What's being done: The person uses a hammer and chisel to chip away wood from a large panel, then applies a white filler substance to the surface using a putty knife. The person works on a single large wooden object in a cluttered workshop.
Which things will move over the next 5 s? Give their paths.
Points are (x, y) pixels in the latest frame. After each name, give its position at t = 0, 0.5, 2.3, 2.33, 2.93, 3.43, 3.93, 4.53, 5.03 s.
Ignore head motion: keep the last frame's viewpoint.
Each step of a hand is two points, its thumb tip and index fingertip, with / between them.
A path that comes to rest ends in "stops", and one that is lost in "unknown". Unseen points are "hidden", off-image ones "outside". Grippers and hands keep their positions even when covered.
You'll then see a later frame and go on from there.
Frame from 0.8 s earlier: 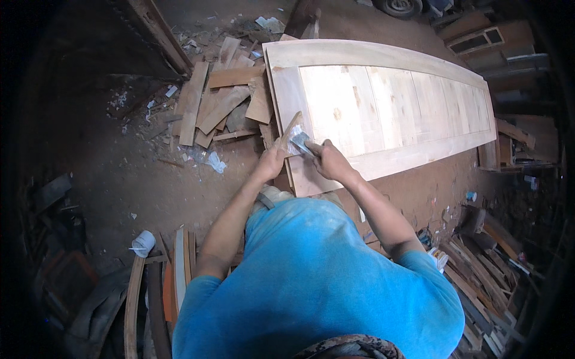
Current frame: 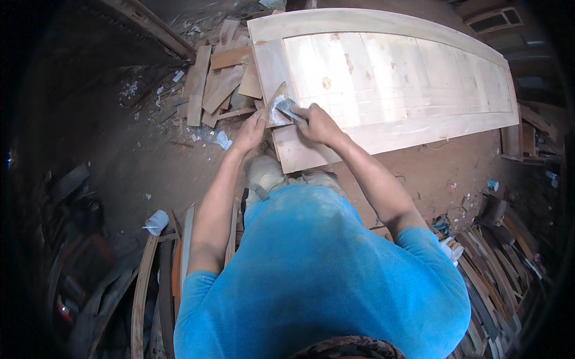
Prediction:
metal putty knife: (293, 111) (314, 156) (291, 133) (286, 118) (285, 51) (273, 45) (275, 44) (268, 45) (318, 49)
triangular wood scrap with white filler: (279, 109) (244, 98) (209, 82) (209, 82) (192, 87) (195, 76) (188, 77) (190, 76) (197, 75)
left hand: (263, 117)/(262, 107) (229, 114)/(235, 107) (194, 88)/(202, 90) (193, 89)/(201, 91) (179, 97)/(187, 96) (181, 85)/(189, 85) (174, 89)/(182, 87) (177, 83)/(184, 86) (182, 82)/(189, 87)
right hand: (301, 125)/(294, 112) (319, 169)/(315, 148) (284, 139)/(293, 126) (284, 125)/(292, 111) (281, 53)/(290, 51) (265, 46)/(280, 55) (267, 46)/(278, 53) (268, 52)/(275, 55) (310, 49)/(319, 47)

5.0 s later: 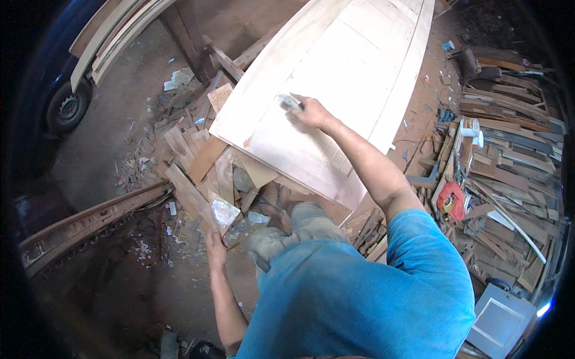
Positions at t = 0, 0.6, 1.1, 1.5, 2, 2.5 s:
metal putty knife: (292, 104) (282, 63) (358, 121) (389, 134) (393, 136) (382, 97)
triangular wood scrap with white filler: (223, 214) (246, 204) (293, 147) (305, 143) stops
left hand: (216, 229)/(220, 224) (235, 226)/(240, 220) (272, 161)/(275, 161) (264, 120)/(262, 121) (254, 75)/(245, 72) (256, 74)/(247, 72)
right hand: (289, 111)/(289, 100) (274, 53)/(272, 59) (357, 110)/(347, 114) (393, 125)/(382, 127) (396, 128)/(385, 129) (382, 99)/(385, 90)

